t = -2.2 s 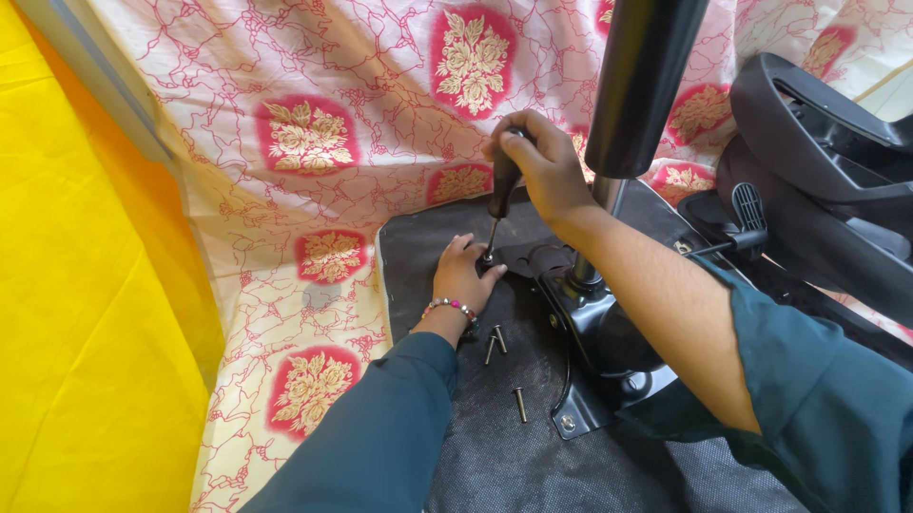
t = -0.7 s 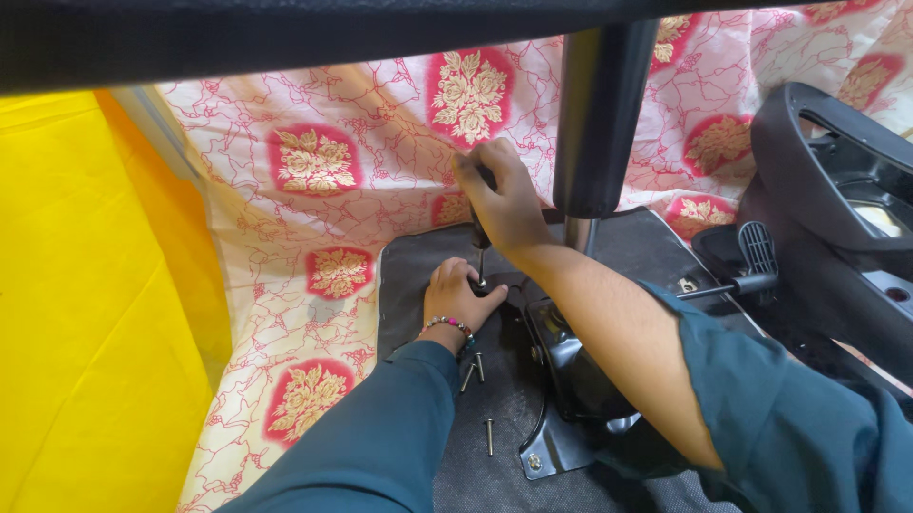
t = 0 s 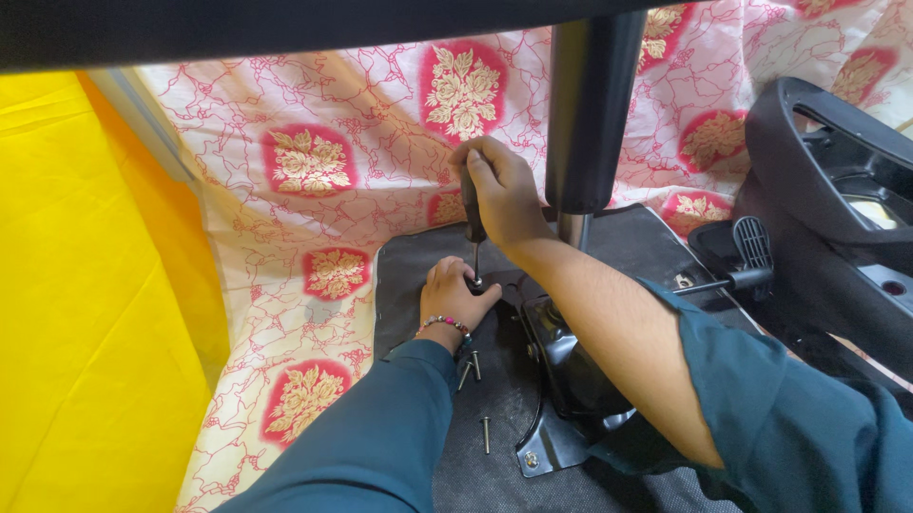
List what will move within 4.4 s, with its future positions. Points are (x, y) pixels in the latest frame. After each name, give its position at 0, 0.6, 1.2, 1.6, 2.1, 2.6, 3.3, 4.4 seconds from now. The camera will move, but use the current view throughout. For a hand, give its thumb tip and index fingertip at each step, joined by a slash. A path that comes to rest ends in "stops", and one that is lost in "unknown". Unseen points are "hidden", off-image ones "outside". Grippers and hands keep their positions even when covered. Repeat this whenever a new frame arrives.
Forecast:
right hand: (470, 154)/(459, 163) (440, 166)/(466, 166) (429, 197)/(459, 179) (453, 176)/(448, 172) (465, 170)/(452, 167) (449, 169)/(457, 157) stops

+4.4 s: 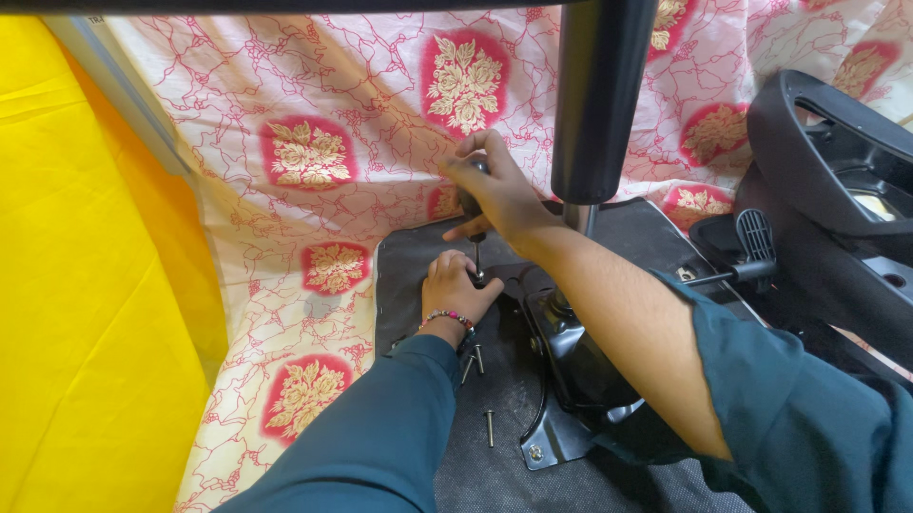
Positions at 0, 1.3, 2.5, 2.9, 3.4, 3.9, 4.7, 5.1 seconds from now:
right hand: (449, 169)/(464, 158) (449, 150)/(449, 151) (450, 158)/(440, 148) (445, 161)/(463, 158) (451, 149)/(455, 149) (445, 161)/(434, 159) (463, 140)/(434, 153) (437, 158)/(449, 164)

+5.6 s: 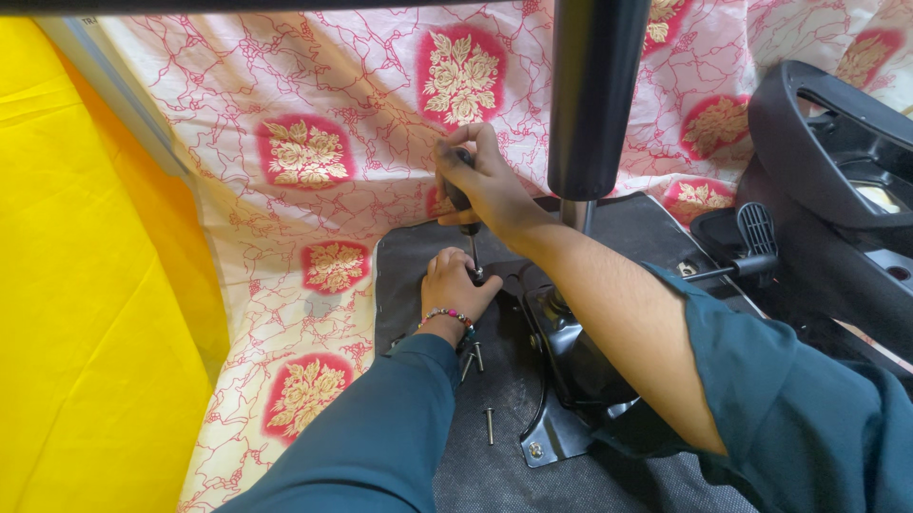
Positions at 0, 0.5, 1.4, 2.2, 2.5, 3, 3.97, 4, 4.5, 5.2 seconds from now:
black-handled screwdriver: (464, 208) (456, 207) (455, 211) (461, 209) (457, 206) (467, 208) (463, 241) (465, 239) (478, 233) (484, 240)
silver screw: (478, 272) (478, 272) (480, 271) (478, 268) (477, 269) (476, 275) (467, 298) (468, 298) (462, 289) (472, 284)
left hand: (495, 281)/(469, 271) (496, 281)/(470, 272) (489, 276)/(476, 263) (487, 268)/(474, 268) (486, 268)/(473, 267) (496, 273)/(483, 261) (474, 342)/(444, 305) (474, 344)/(445, 306) (466, 349)/(438, 307) (493, 300)/(472, 275)
right hand: (439, 151)/(448, 146) (445, 146)/(421, 156) (433, 160)/(425, 160) (433, 161)/(445, 155) (443, 150)/(423, 146) (434, 171)/(451, 150) (444, 216)/(461, 181) (450, 215)/(470, 179) (474, 212)/(491, 184) (477, 195)/(487, 186)

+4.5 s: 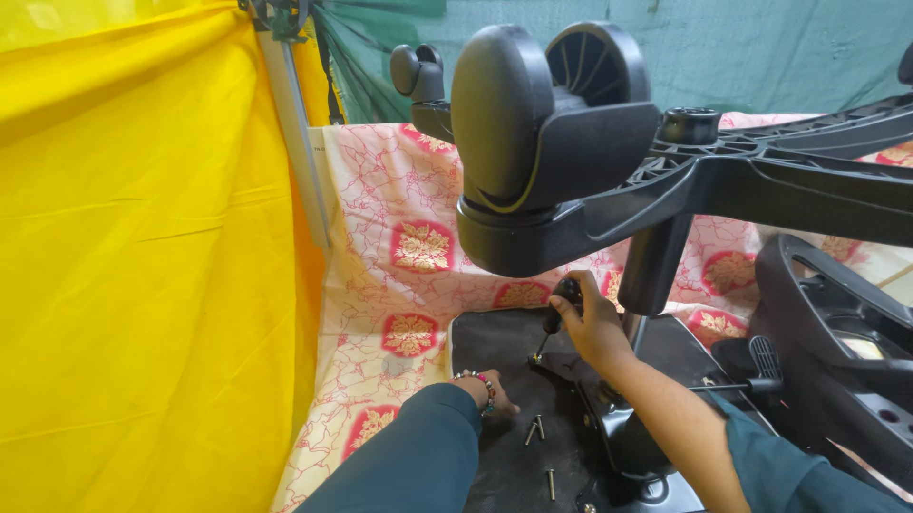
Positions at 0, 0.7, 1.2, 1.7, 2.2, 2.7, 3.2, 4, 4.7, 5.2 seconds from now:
black-handled screwdriver: (553, 318) (554, 324) (549, 339) (545, 341) (541, 320) (541, 324) (532, 322) (545, 303) (538, 300) (536, 302)
left hand: (521, 416)/(497, 378) (546, 379)/(528, 356) (564, 397)/(542, 361) (558, 404)/(537, 359) (552, 403)/(528, 357) (550, 336)/(537, 320) (549, 327)/(535, 317) (566, 370)/(526, 346) (548, 366)/(526, 347) (551, 367)/(525, 345)
right hand: (554, 302)/(567, 284) (555, 290)/(560, 285) (559, 304)/(557, 302) (550, 308)/(546, 304) (539, 279)/(535, 276) (527, 288)/(521, 282) (523, 300)/(526, 294) (536, 278)/(546, 261) (525, 270)/(533, 256) (526, 268)/(527, 261)

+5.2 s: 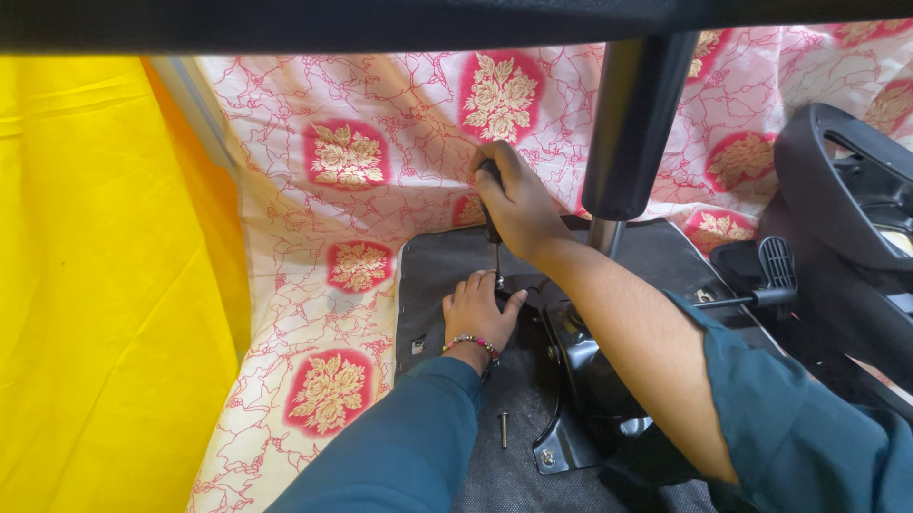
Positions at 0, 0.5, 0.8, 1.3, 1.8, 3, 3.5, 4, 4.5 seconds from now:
left hand: (522, 295)/(491, 272) (521, 294)/(490, 274) (525, 295)/(490, 270) (524, 295)/(491, 272) (519, 294)/(493, 278) (510, 288)/(492, 275) (508, 288)/(493, 273) (505, 287)/(492, 274) (500, 283)/(493, 274)
right hand: (477, 176)/(478, 166) (476, 175)/(478, 165) (473, 171)/(477, 160) (480, 165)/(480, 161) (496, 163)/(485, 157) (489, 170)/(495, 154) (480, 174)/(484, 159) (477, 170)/(472, 159) (480, 168)/(466, 160)

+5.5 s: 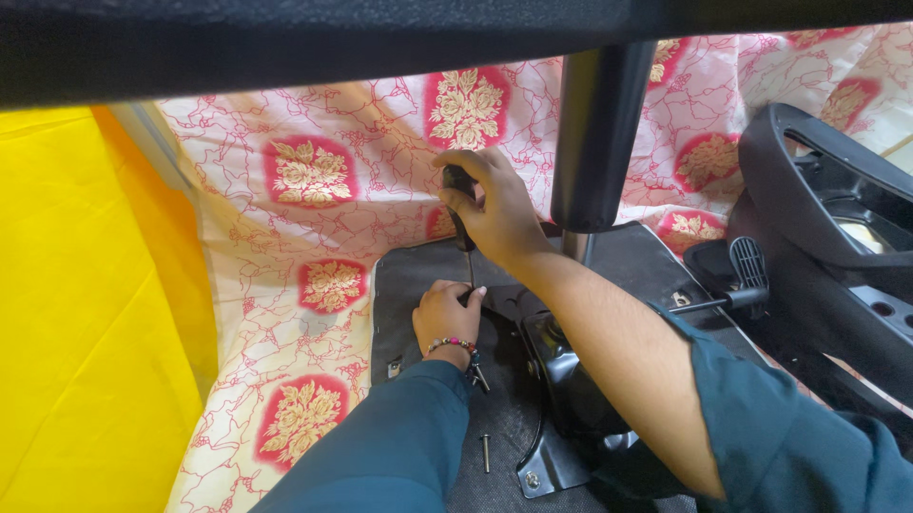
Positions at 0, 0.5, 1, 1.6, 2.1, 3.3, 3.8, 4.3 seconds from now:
right hand: (443, 195)/(438, 161) (435, 214)/(431, 171) (428, 207)/(431, 175) (439, 189)/(451, 168) (439, 193)/(429, 184) (452, 183)/(449, 152) (431, 194)/(442, 164) (428, 200)/(435, 156)

